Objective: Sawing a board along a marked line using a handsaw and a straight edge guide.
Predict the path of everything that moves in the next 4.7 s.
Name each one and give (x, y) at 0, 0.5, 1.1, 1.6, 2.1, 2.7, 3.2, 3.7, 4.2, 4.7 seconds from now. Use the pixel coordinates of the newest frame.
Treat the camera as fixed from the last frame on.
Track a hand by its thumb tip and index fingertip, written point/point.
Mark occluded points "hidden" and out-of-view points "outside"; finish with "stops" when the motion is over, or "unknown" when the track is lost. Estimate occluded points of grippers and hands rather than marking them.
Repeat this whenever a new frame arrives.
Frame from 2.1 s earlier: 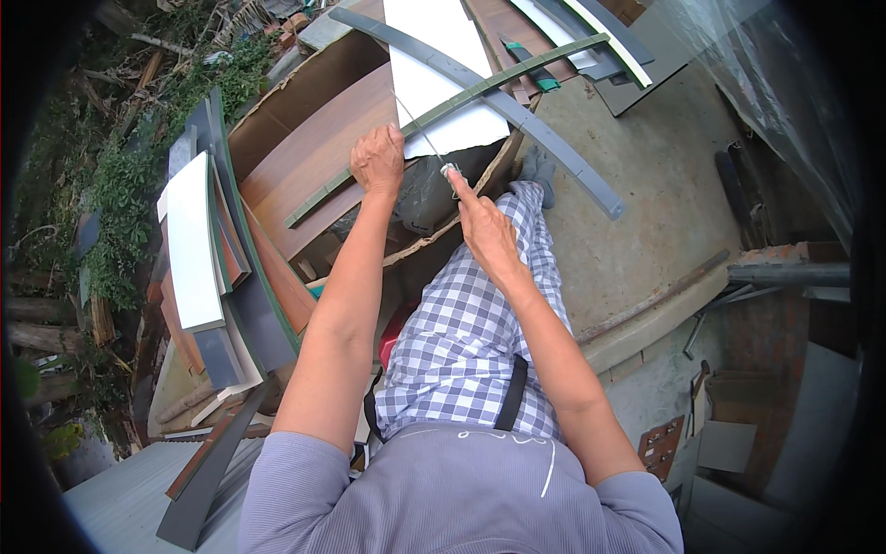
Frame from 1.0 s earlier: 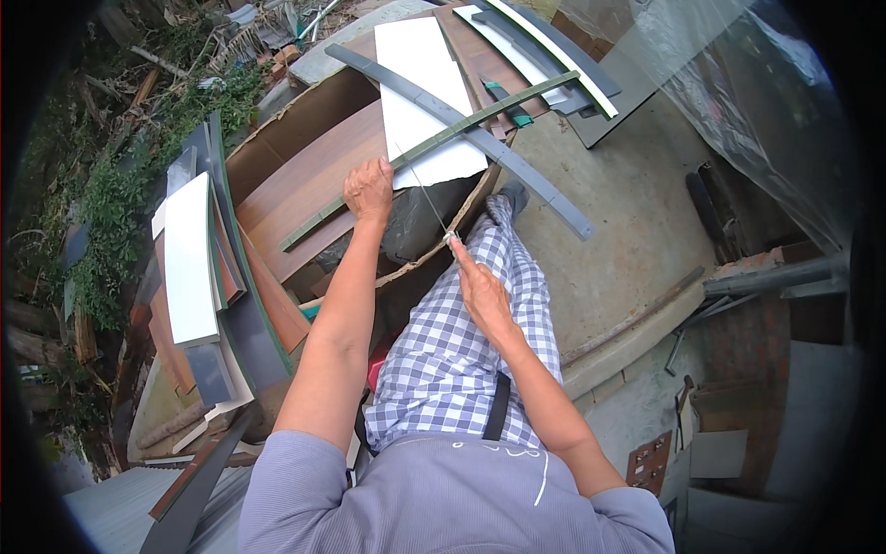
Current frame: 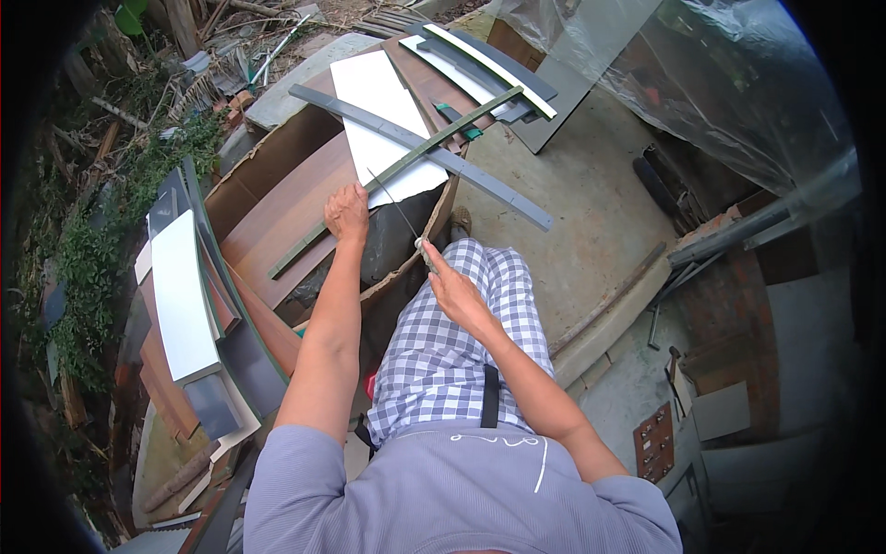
handsaw with wrapped handle: (404, 217) (403, 218) (387, 199) (436, 119) (409, 115) (422, 114) (422, 114) (400, 125) (402, 30) outside
long green-edged strip: (396, 168) (395, 167) (386, 166) (390, 197) (391, 225) stops
left hand: (358, 185)/(352, 195) (357, 186)/(353, 194) (343, 191)/(339, 200) (321, 226)/(317, 233) (318, 244)/(312, 250) (425, 244)/(399, 253) (518, 302)/(509, 322) (447, 131)/(440, 146) (451, 35)/(440, 45) outside
right hand: (432, 276)/(429, 239) (430, 276)/(427, 238) (417, 251)/(416, 216) (489, 157)/(473, 128) (460, 129)/(434, 114) (539, 131)/(517, 114) (594, 64)/(580, 54) (550, 67)/(533, 67) (470, 16)/(457, 29) outside

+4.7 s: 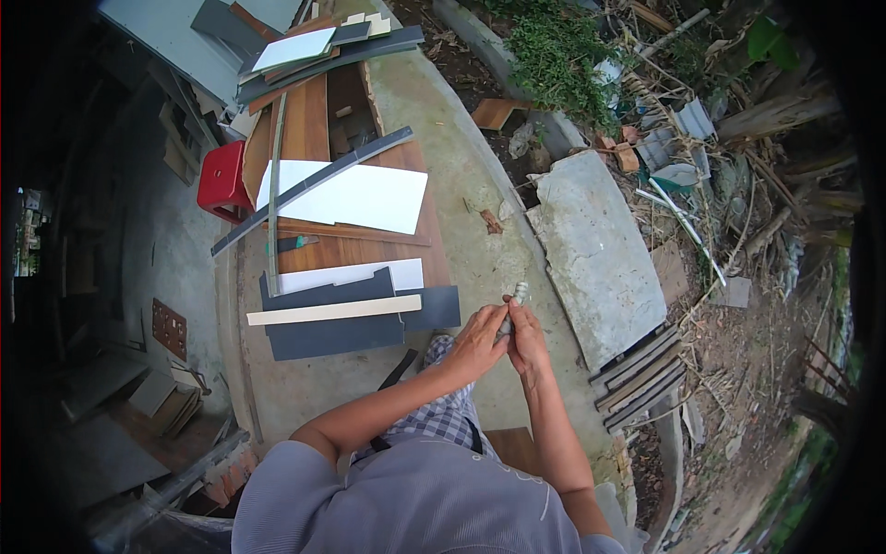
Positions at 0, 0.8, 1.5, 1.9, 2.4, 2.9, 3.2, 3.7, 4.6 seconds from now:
handsaw with wrapped handle: (518, 296) (587, 180) outside (451, 8) (356, 6) (313, 26) (317, 19) (353, 2) outside
long green-edged strip: (274, 194) (274, 194) (274, 194) (274, 194) (274, 194) (274, 194) (274, 194) (285, 188) (284, 4)
left hand: (505, 336)/(505, 303) (475, 217)/(461, 210) (426, 108)/(413, 114) (380, 64)/(371, 75) (348, 57)/(352, 76) (354, 72)/(371, 88) (311, 96)/(328, 110) (275, 147)/(293, 155) outside/(333, 3)
right hand: (513, 300)/(501, 301) (590, 204)/(592, 212) (498, 18)/(498, 23) (454, 10)/(456, 16) (376, 5)/(377, 8) (334, 24)/(335, 27) (334, 21)/(333, 23) outside outside/(314, 5)

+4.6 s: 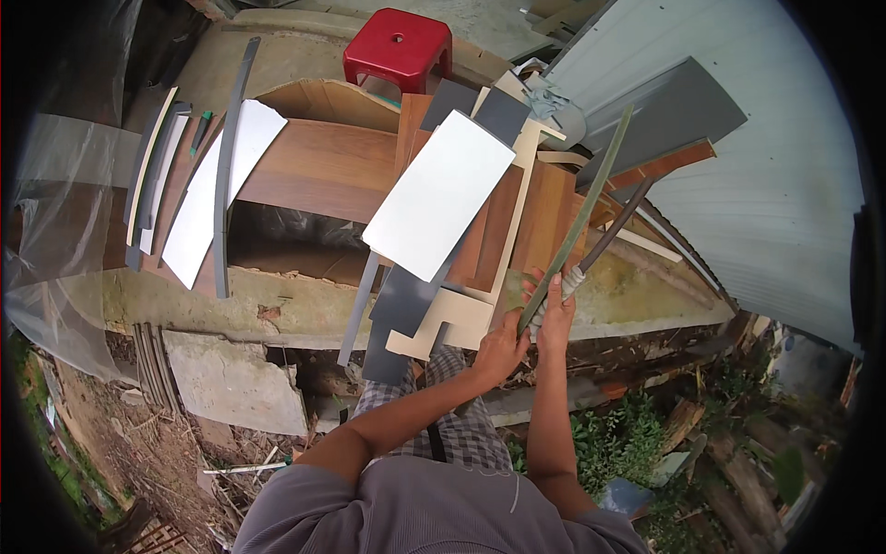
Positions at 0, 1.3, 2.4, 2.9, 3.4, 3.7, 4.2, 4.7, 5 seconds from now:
handsaw with wrapped handle: (598, 248) (584, 233) (565, 281) (540, 217) (582, 278) (556, 252) (540, 251) (550, 249) (541, 250)
long green-edged strip: (580, 222) (573, 242) (572, 249) (581, 251) (581, 251) hidden hidden hidden hidden
long gray strip: (227, 155) (227, 155) (233, 164) (431, 175) (597, 264) (582, 240) (577, 231) stops
left hand: (524, 329)/(516, 306) (353, 299)/(348, 293) (253, 263)/(241, 268) (420, 355)/(408, 352) (539, 376)/(527, 366) (506, 371)/(496, 359) (493, 363)/(487, 361) (331, 248)/(340, 248) (369, 209)/(382, 218)
right hand: (557, 277)/(553, 271) (565, 258)/(580, 254) (539, 311)/(548, 302) (504, 264)/(505, 243) (564, 299)/(577, 291) (555, 290)/(574, 277) (542, 291)/(563, 272) (533, 281)/(532, 280) (513, 275)/(511, 270)

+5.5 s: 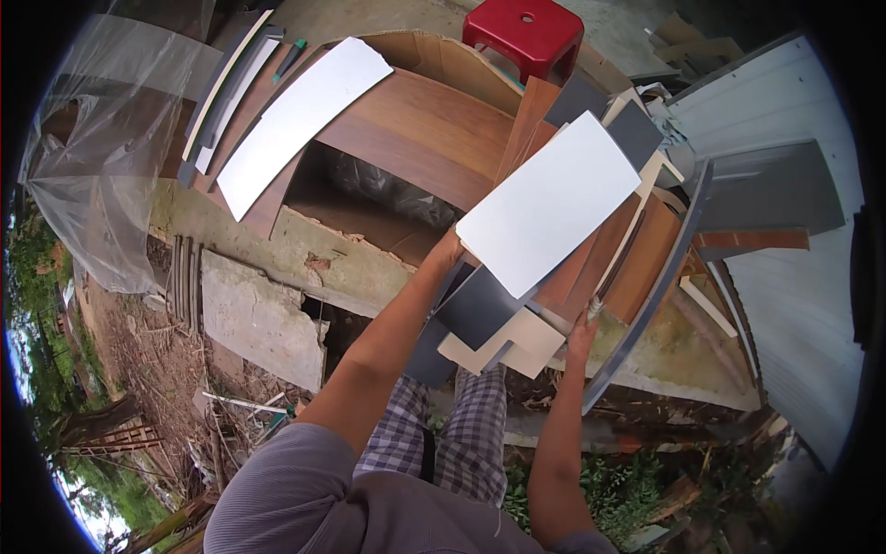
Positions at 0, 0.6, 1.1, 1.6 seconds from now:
handsaw with wrapped handle: (612, 266) (592, 268) (554, 248) (464, 214)
stack of boards topped with a white panel: (547, 224) (524, 223) (467, 197) (379, 163)
left hand: (470, 209)/(478, 221) (454, 220)/(453, 225) (401, 202)/(410, 199) (326, 180)/(334, 173)
right hand: (581, 304)/(583, 298) (556, 316)/(558, 309) (517, 293)/(519, 286) (434, 255)/(442, 254)

